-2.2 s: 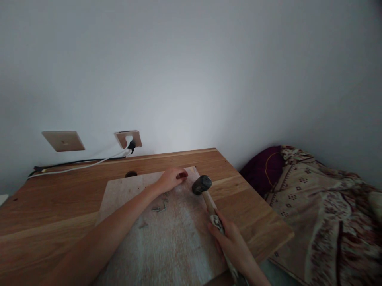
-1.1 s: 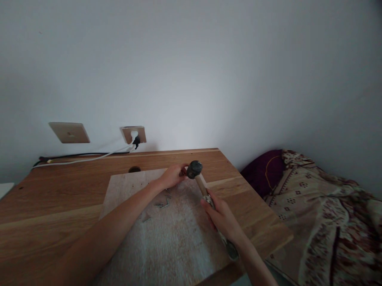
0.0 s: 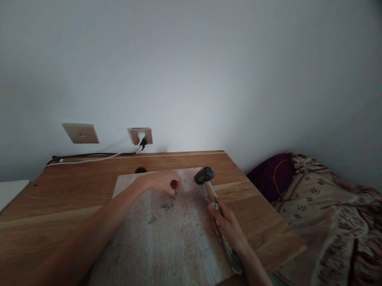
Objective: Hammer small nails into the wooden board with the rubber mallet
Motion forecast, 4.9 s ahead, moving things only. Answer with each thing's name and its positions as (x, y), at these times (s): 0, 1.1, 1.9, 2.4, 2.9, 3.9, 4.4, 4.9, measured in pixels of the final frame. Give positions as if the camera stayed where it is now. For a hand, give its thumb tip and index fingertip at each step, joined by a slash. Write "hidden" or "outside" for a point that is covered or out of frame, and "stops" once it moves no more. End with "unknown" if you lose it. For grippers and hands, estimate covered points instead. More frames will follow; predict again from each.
rubber mallet: (214, 203) (215, 202) (214, 203) (205, 199) hidden hidden (194, 203) (202, 204)
small nail: (175, 193) (188, 178) (187, 179) (185, 176) hidden hidden hidden hidden
small nail: hidden hidden hidden hidden (174, 203) (178, 177) hidden hidden
small nail: hidden hidden hidden hidden hidden hidden (172, 199) (175, 183)
left hand: (171, 193)/(174, 192) (185, 177)/(188, 179) (184, 180)/(188, 181) (183, 181)/(188, 175) (173, 201)/(172, 198) (176, 183)/(179, 178) (165, 196)/(169, 193) (169, 188)/(176, 187)
right hand: (208, 203)/(209, 211) (208, 202)/(207, 207) (207, 203)/(210, 210) (199, 201)/(199, 194) unknown

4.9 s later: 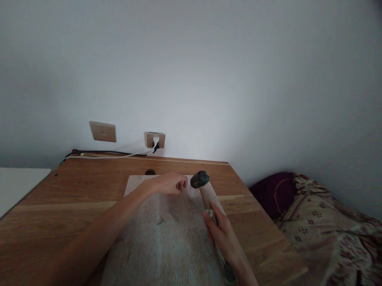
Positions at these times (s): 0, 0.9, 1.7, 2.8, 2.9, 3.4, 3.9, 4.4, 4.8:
rubber mallet: (209, 211) (201, 211) (195, 208) (206, 209) (206, 210) (199, 211) (190, 211) (188, 210) (196, 206)
small nail: (183, 188) (180, 182) (177, 182) hidden hidden hidden hidden hidden hidden
small nail: hidden hidden hidden (179, 192) (176, 184) (171, 186) (170, 185) hidden hidden
left hand: (178, 192)/(184, 192) (176, 187)/(179, 185) (176, 188)/(182, 180) (173, 195)/(178, 196) (171, 185)/(176, 188) (169, 185)/(173, 187) (167, 188)/(174, 181) (161, 194)/(164, 192) (168, 209)/(171, 211)
right hand: (202, 210)/(201, 206) (196, 212)/(194, 204) (190, 209)/(188, 203) (199, 210)/(198, 206) (199, 210)/(198, 205) (192, 211)/(191, 208) (184, 212)/(182, 205) (183, 212)/(182, 204) (189, 207)/(189, 200)

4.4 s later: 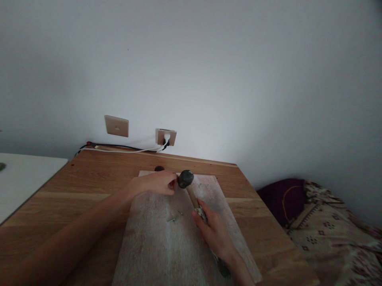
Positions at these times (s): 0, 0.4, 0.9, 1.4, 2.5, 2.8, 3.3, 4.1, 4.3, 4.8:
rubber mallet: (198, 209) (206, 206) (202, 208) (199, 208) (191, 210) (195, 207) (196, 208) (192, 207) (188, 207) (184, 208)
small nail: (181, 213) (180, 211) (173, 181) (173, 182) hidden hidden hidden hidden hidden hidden
small nail: hidden hidden hidden (172, 219) (172, 219) (173, 220) (167, 180) (167, 182) (167, 181) (164, 183)
left hand: (170, 190)/(173, 189) (177, 206)/(179, 208) (170, 183)/(173, 182) (171, 185)/(173, 184) (163, 187)/(168, 179) (169, 222)/(170, 216) (163, 182)/(167, 182) (163, 184)/(166, 185) (163, 184)/(170, 178) (161, 183)/(170, 176)
right hand: (193, 210)/(191, 202) (200, 206)/(198, 199) (198, 208)/(194, 203) (193, 209)/(190, 202) (186, 212)/(184, 202) (190, 210)/(188, 202) (191, 208)/(189, 201) (186, 210)/(184, 202) (181, 209)/(180, 200) (177, 211)/(176, 200)

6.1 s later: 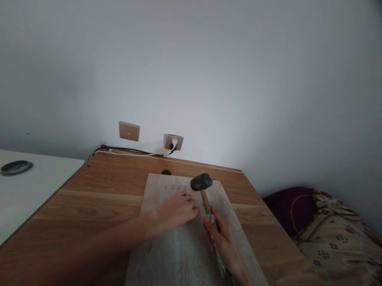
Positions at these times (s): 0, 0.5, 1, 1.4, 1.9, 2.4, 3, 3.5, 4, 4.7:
rubber mallet: (209, 214) (198, 210) (183, 202) (180, 207) (180, 210) stops
small nail: (196, 214) (166, 185) stops
left hand: (191, 213)/(191, 214) (164, 185)/(166, 185) (166, 188)/(167, 186) (166, 188)/(169, 179) (164, 187)/(169, 176) stops
right hand: (204, 215)/(201, 215) (194, 212)/(192, 209) (180, 205)/(179, 197) (181, 208)/(176, 202) (180, 210)/(175, 207) (180, 209)/(175, 205) (178, 212)/(174, 206) stops

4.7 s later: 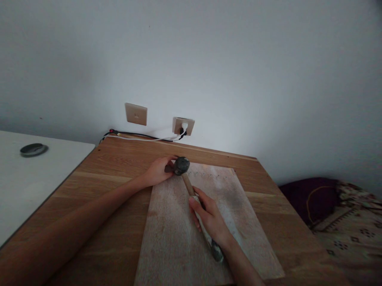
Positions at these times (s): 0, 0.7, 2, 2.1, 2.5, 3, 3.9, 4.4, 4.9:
rubber mallet: (195, 198) (195, 198) (224, 222) (217, 223) (221, 208) stops
pale wooden board: (199, 218) (199, 218) (199, 218) (199, 218) (202, 212) (238, 212) (223, 207) (195, 201) (191, 200)
left hand: (171, 172)/(178, 161) (173, 172)/(179, 161) (175, 172)/(178, 167) (175, 172)/(178, 168) (157, 186)/(171, 158) (197, 186)/(199, 158) (195, 208)/(198, 198) (184, 155)/(179, 152) (175, 162)/(180, 162)
right hand: (189, 197)/(184, 190) (190, 197)/(185, 191) (219, 212)/(213, 210) (213, 211)/(208, 207) (234, 239)/(234, 219) (273, 229)/(268, 219) (280, 258)/(265, 241) (231, 189)/(230, 179) (228, 177)/(227, 168)

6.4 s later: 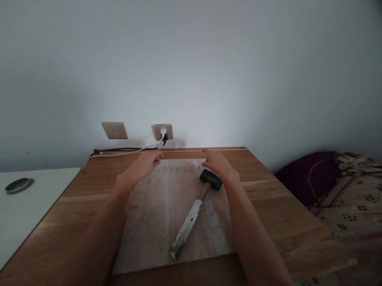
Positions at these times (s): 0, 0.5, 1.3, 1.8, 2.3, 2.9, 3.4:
left hand: (158, 162)/(161, 163) (162, 168)/(168, 168) (164, 169)/(166, 171) (166, 168)/(165, 170) (179, 159)/(177, 161) (156, 147)/(154, 147) unknown
right hand: (205, 163)/(202, 151) (206, 164)/(201, 154) (208, 164)/(204, 156) (210, 162)/(202, 156) (190, 153)/(185, 144) (198, 159)/(198, 155) (201, 163)/(197, 161)

